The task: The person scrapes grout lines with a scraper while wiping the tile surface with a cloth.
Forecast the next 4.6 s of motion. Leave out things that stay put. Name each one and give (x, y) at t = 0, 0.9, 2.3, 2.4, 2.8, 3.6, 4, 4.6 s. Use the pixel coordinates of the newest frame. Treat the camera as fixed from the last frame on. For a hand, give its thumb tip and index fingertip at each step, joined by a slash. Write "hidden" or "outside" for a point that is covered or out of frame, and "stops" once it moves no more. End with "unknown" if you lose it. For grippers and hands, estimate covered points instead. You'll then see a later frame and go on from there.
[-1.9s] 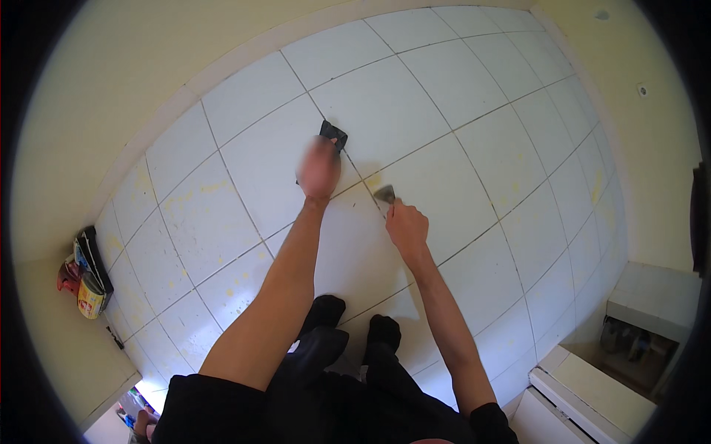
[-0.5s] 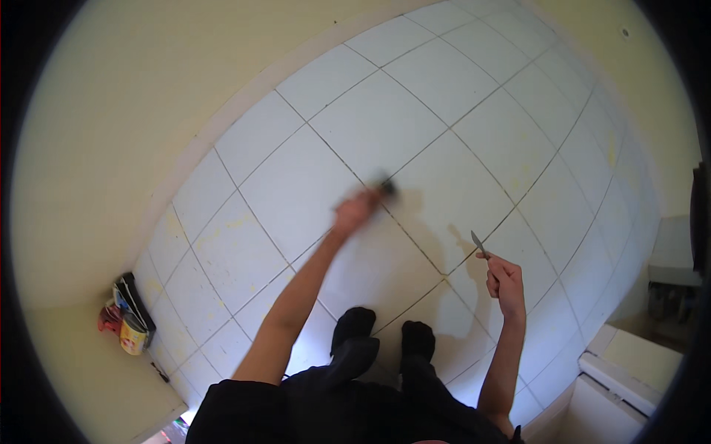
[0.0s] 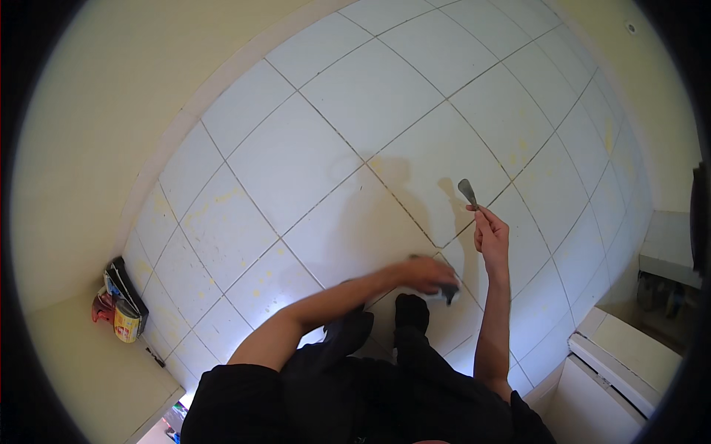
dark folded cloth: (439, 284) (322, 145) (322, 149) (320, 149) (322, 147) (331, 148) (420, 211) (334, 150)
metal scraper: (471, 199) (393, 183) (391, 187) (387, 184) (388, 183) (422, 210) (486, 206) (389, 183)
left hand: (437, 289)/(456, 284) (329, 160)/(324, 140) (330, 161)/(325, 135) (329, 160)/(323, 137) (329, 159)/(323, 144) (334, 158)/(330, 140) (416, 218)/(433, 218) (340, 169)/(337, 148)
right hand: (478, 212)/(467, 209) (396, 192)/(402, 199) (395, 200)/(396, 203) (393, 203)/(394, 206) (393, 199)/(394, 201) (426, 222)/(428, 226) (487, 218)/(486, 231) (393, 192)/(397, 184)

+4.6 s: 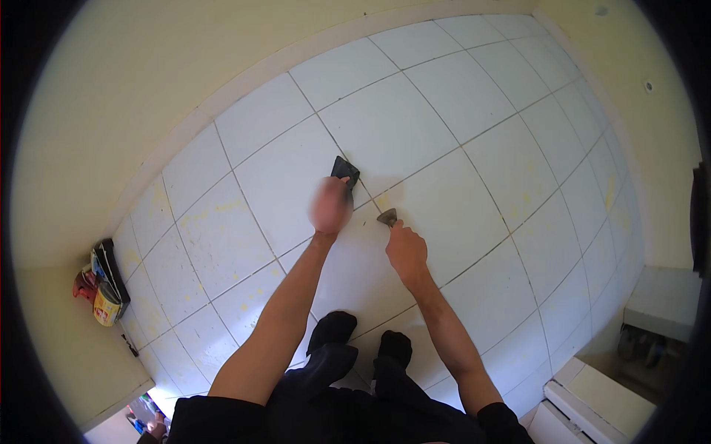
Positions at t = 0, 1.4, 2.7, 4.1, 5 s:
metal scraper: (391, 221) (392, 205) (389, 211) (422, 243) (400, 233)
left hand: (346, 199)/(346, 179) (349, 198)/(348, 178) (346, 197)/(347, 178) (359, 193)/(355, 170) (345, 201)/(349, 180)
right hand: (394, 230)/(399, 223) (399, 219)/(402, 218) (395, 224)/(398, 222) (427, 251)/(429, 247) (402, 256)/(400, 231)

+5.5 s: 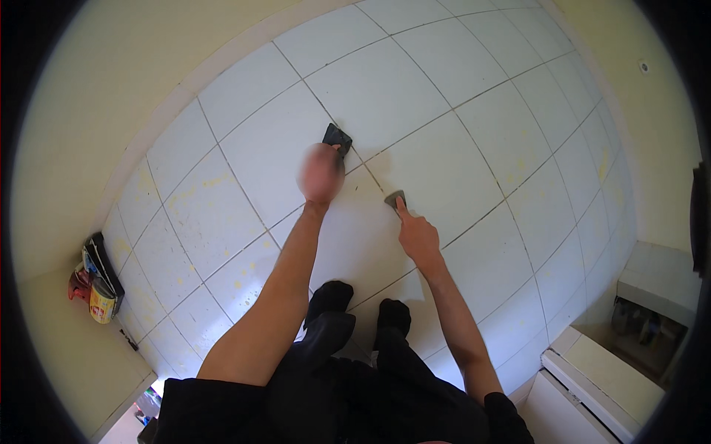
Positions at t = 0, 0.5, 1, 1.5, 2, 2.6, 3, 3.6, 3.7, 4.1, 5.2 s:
metal scraper: (399, 205) (394, 174) (383, 166) (376, 174) (379, 179) (377, 173) (388, 183) (397, 180) (400, 165) (395, 176) (381, 165)
right hand: (404, 225)/(401, 200) (397, 190)/(398, 166) (387, 190)/(389, 165) (383, 194)/(384, 171) (385, 195)/(384, 174) (384, 192)/(383, 172) (393, 193)/(393, 176) (402, 188)/(401, 174) (403, 186)/(402, 171) (402, 183)/(400, 165) (387, 178)/(383, 168)

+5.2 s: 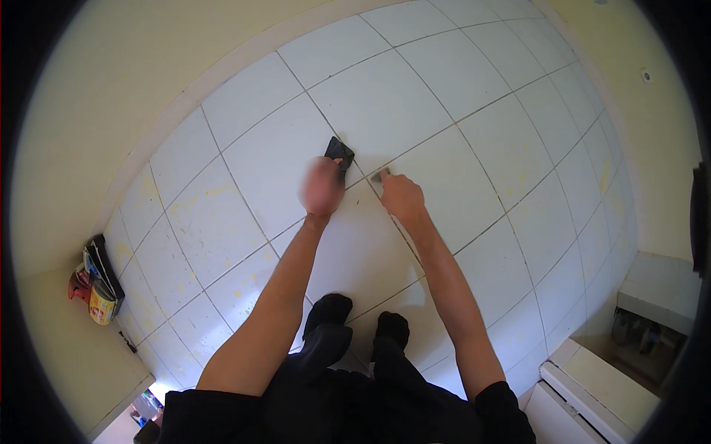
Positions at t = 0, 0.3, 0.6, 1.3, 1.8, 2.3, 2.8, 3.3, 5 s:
metal scraper: (383, 179) (384, 180) (392, 197) (404, 217) (397, 216) (392, 209) (393, 208) (399, 215) (381, 223)
right hand: (389, 192)/(385, 182) (391, 195)/(386, 182) (402, 218)/(392, 197) (408, 229)/(412, 223) (399, 224)/(405, 227) (397, 219)/(405, 222) (397, 217)/(405, 222) (399, 218)/(405, 231) (381, 223)/(382, 242)

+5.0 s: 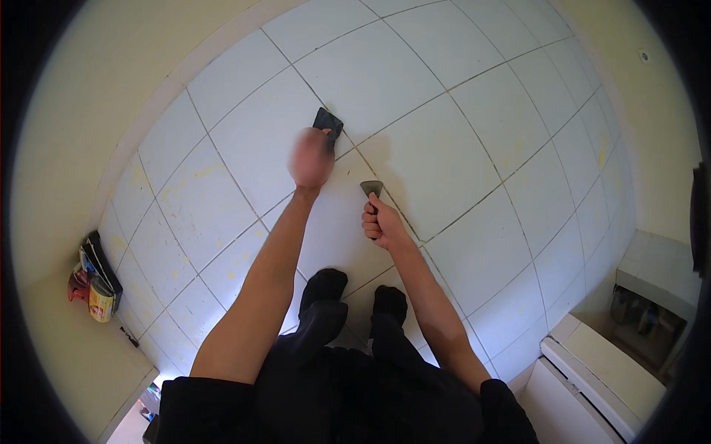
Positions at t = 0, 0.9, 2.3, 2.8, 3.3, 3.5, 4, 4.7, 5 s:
metal scraper: (372, 194) (388, 216) (381, 212) (383, 221) (388, 222) (386, 223) (379, 209) (368, 194) (370, 187)
right hand: (372, 194)/(375, 213) (388, 215)/(385, 234) (384, 206)/(373, 217) (389, 215)/(379, 226) (392, 216)/(382, 229) (392, 215)/(382, 228) (381, 201)/(371, 213) (373, 184)/(363, 196) (370, 181)/(359, 192)

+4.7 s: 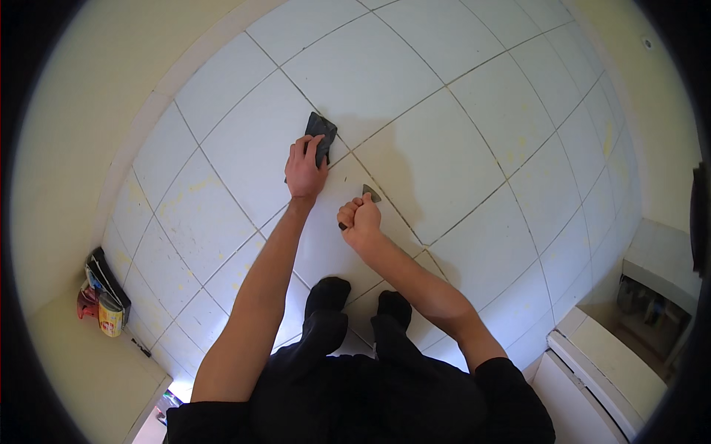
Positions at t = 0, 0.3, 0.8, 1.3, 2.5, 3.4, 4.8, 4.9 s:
dark folded cloth: (317, 138) (317, 138) (317, 138) (315, 139) (317, 138) (319, 138) (400, 217) (373, 178)
metal scraper: (368, 198) (370, 190) (368, 189) (373, 172) (378, 171) (386, 177) (529, 212) (527, 214)
left hand: (322, 159)/(322, 137) (322, 158)/(322, 137) (322, 158)/(322, 137) (321, 157)/(320, 137) (322, 159)/(322, 137) (323, 158)/(321, 136) (389, 222)/(410, 217) (364, 189)/(383, 181)
right hand: (373, 187)/(363, 201) (370, 184)/(358, 197) (367, 185)/(354, 199) (376, 176)/(382, 192) (396, 170)/(396, 177) (400, 179)/(402, 185) (529, 214)/(524, 235) (528, 218)/(524, 237)

